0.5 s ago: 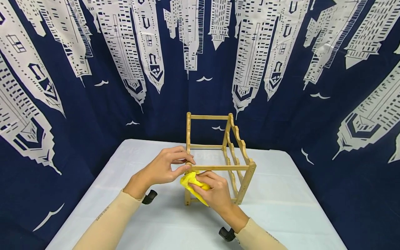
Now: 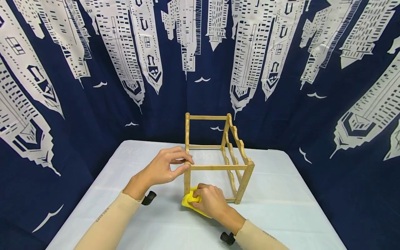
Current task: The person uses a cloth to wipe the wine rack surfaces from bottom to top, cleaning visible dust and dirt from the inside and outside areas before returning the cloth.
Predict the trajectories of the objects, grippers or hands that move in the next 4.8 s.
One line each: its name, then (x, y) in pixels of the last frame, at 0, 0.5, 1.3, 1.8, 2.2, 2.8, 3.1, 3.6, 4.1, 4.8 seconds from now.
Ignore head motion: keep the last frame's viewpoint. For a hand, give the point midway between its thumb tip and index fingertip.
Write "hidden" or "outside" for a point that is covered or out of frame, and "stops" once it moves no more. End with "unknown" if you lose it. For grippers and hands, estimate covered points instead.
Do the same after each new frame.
yellow cleaning cloth: (195, 202) (194, 186) (205, 200) (227, 200) (206, 200) (202, 194) (210, 183) (201, 165) (210, 166) (221, 166)
right hand: (196, 200) (196, 180) (206, 199) (228, 200) (207, 199) (203, 191) (212, 179) (203, 165) (212, 169) (220, 169)

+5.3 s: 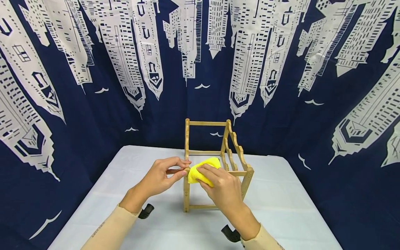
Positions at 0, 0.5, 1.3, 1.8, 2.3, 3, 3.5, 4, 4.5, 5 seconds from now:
yellow cleaning cloth: (204, 172) (213, 173) (261, 183) (247, 199) (242, 214) (241, 212) (245, 201) (252, 181) (262, 172) (266, 169)
right hand: (202, 176) (213, 172) (268, 175) (250, 192) (243, 208) (242, 202) (247, 190) (255, 170) (267, 166) (272, 167)

